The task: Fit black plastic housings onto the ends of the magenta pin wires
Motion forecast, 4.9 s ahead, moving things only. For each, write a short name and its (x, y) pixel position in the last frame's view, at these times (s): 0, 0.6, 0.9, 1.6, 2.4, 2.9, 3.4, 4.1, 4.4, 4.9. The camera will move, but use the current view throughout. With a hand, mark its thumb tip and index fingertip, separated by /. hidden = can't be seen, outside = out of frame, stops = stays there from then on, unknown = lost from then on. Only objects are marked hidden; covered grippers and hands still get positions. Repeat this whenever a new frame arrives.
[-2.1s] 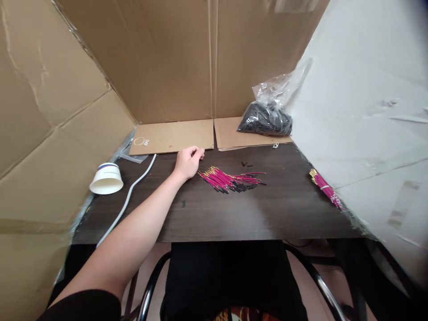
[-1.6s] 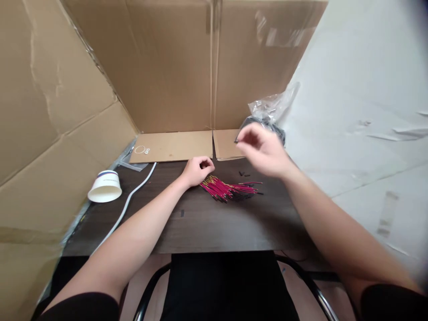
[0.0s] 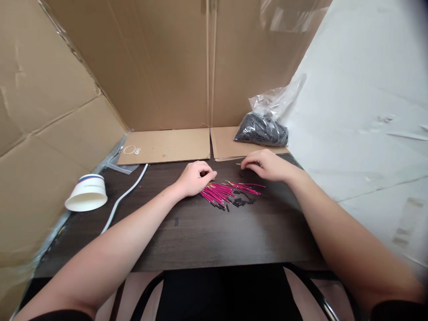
magenta pin wire: (239, 164) (235, 168) (233, 169) (228, 168) (222, 168) (222, 169) (222, 170) stops
left hand: (215, 173)/(213, 182) (218, 179)/(214, 187) (219, 181)/(216, 189) (222, 180)/(221, 184) (214, 168)/(212, 173) (216, 169)/(215, 173) (217, 171)/(216, 174) (219, 174)/(218, 178) stops
right hand: (246, 165)/(242, 172) (240, 175)/(240, 178) (240, 175)/(241, 180) (225, 179)/(225, 183) (230, 170)/(227, 170) (230, 171)/(228, 171) (231, 172)/(228, 171) (231, 175)/(228, 174) stops

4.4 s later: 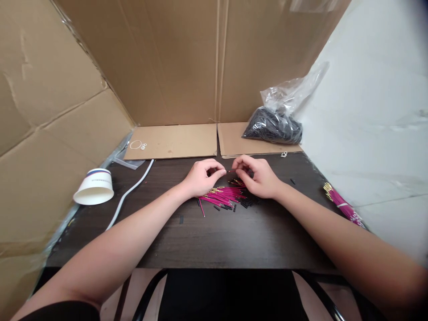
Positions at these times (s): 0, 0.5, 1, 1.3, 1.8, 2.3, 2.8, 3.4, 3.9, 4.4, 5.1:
magenta pin wire: (231, 171) (232, 171) (231, 171) (231, 170) (232, 164) (228, 169) (196, 152) (195, 158) stops
black plastic housing: (227, 172) (227, 172) (227, 172) (227, 170) (229, 167) (232, 163) (196, 144) (195, 151) stops
magenta pin wire: hidden hidden hidden hidden hidden hidden hidden (235, 181) (235, 181) (234, 178) (230, 170)
left hand: (226, 171)/(225, 176) (226, 171)/(225, 176) (226, 171)/(225, 176) (226, 171)/(224, 175) (226, 172)/(224, 170) (231, 177)/(229, 180) (197, 159)/(193, 165) (198, 164)/(193, 168) (231, 181)/(225, 182) (225, 182)/(227, 184) (223, 171)/(222, 167)
right hand: (239, 172)/(235, 171) (237, 174)/(234, 172) (236, 174)/(234, 172) (235, 175)/(233, 173) (234, 166)/(233, 168) (228, 171)/(226, 171) (240, 178)/(244, 178) (244, 183)/(246, 185) (243, 183)/(244, 185) (241, 182)/(241, 182) (235, 173)/(235, 170)

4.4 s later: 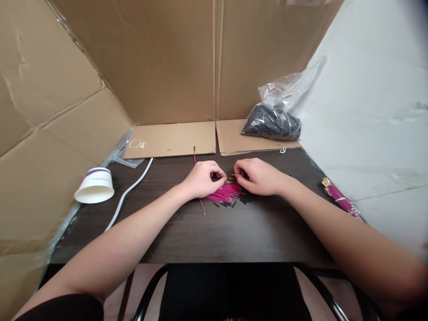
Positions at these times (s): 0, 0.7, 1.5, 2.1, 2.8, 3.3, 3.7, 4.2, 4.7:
magenta pin wire: (233, 175) (228, 166) (228, 169) (228, 169) (228, 168) (229, 164) (228, 172) stops
left hand: (224, 179)/(226, 181) (222, 168)/(221, 164) (224, 171)/(223, 168) (227, 173)/(224, 169) (226, 170)/(221, 167) stops
right hand: (240, 178)/(240, 179) (233, 170)/(233, 166) (233, 171)/(233, 169) (230, 172)/(232, 165) (229, 172)/(231, 166) (233, 167)/(234, 163) (238, 167)/(235, 168) (234, 170)/(234, 173) (234, 170)/(234, 173)

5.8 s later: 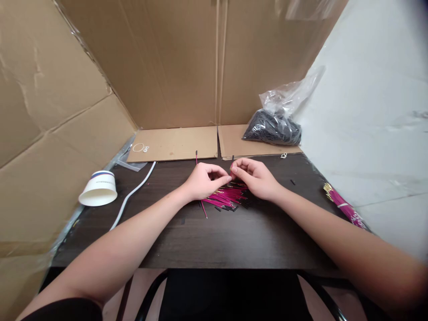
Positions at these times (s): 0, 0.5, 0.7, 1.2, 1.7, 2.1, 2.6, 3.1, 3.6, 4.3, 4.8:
magenta pin wire: (232, 168) (193, 156) (196, 158) (198, 159) (203, 160) stops
black plastic housing: (233, 158) (191, 149) (195, 151) stops
magenta pin wire: hidden hidden hidden (235, 177) (234, 166) (233, 168) (232, 169) (232, 171) (231, 170) (230, 175) (230, 177)
left hand: (231, 177)/(228, 180) (194, 164)/(192, 167) (194, 166)/(193, 168) (196, 166)/(194, 168) (198, 165)/(196, 168) (203, 203)/(197, 199) (201, 206)/(202, 205) (205, 203)/(207, 205) (225, 178)/(220, 180) (226, 180)/(222, 181) (227, 183)/(225, 182)
right hand: (231, 169)/(233, 172) (239, 177)/(239, 175) (242, 178)/(243, 177) (242, 178)/(245, 181) (240, 168)/(239, 169) (238, 169)/(235, 171) (238, 170)/(235, 173) (237, 171)/(238, 174) (237, 170)/(240, 174) (237, 175)/(237, 178) (235, 177)/(237, 180)

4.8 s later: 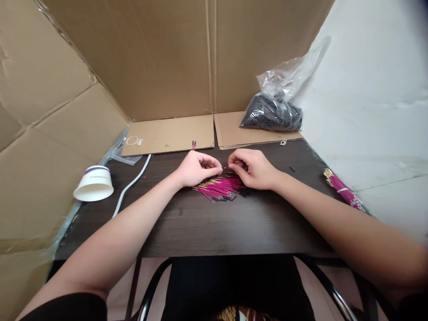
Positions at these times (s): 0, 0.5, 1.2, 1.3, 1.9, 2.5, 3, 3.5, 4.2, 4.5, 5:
magenta pin wire: (227, 168) (226, 163) (226, 157) (226, 156) (227, 159) (185, 144) (190, 149) stops
black plastic housing: (223, 169) (222, 164) (227, 156) (227, 155) (231, 148) (185, 137) (191, 143) stops
left hand: (224, 174)/(221, 173) (223, 172)/(220, 161) (225, 173)/(221, 170) (224, 173)/(221, 170) (227, 171)/(226, 171) (188, 152)/(186, 157) (191, 159)/(188, 161) (208, 162)/(205, 163) (208, 187)/(208, 188) (208, 191)/(208, 192) (208, 191)/(209, 193)
right hand: (232, 167)/(233, 170) (232, 162)/(232, 165) (228, 157)/(230, 161) (227, 157)/(230, 161) (225, 157)/(230, 165) (229, 167)/(229, 165) (230, 171)/(231, 171) (233, 175)/(234, 177) (231, 172)/(234, 176) stops

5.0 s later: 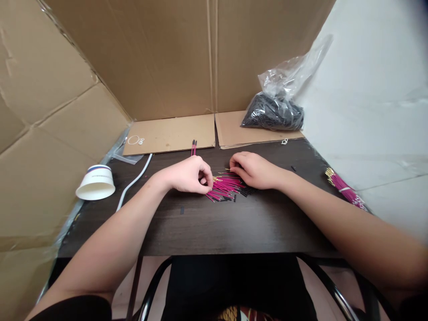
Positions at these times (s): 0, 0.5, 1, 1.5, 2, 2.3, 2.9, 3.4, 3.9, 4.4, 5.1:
black plastic housing: hidden hidden hidden hidden hidden hidden (219, 169) (220, 173) (220, 175) (223, 165) (225, 163)
left hand: (209, 190)/(210, 191) (207, 190)/(210, 192) (206, 191)/(207, 194) (208, 191)/(209, 193) (207, 192)/(208, 194) (208, 185)/(210, 186) (217, 174)/(216, 175) (215, 178)/(217, 178) (216, 180)/(218, 179) (224, 165)/(223, 165) (226, 164)/(225, 162)
right hand: (232, 168)/(235, 172) (232, 168)/(234, 172) (232, 168)/(234, 171) (232, 169)/(234, 172) (232, 168)/(234, 172) (232, 168)/(234, 171) (229, 167)/(232, 171) (230, 171)/(230, 175) (231, 173)/(227, 178) (232, 166)/(232, 169) (231, 166)/(232, 167)

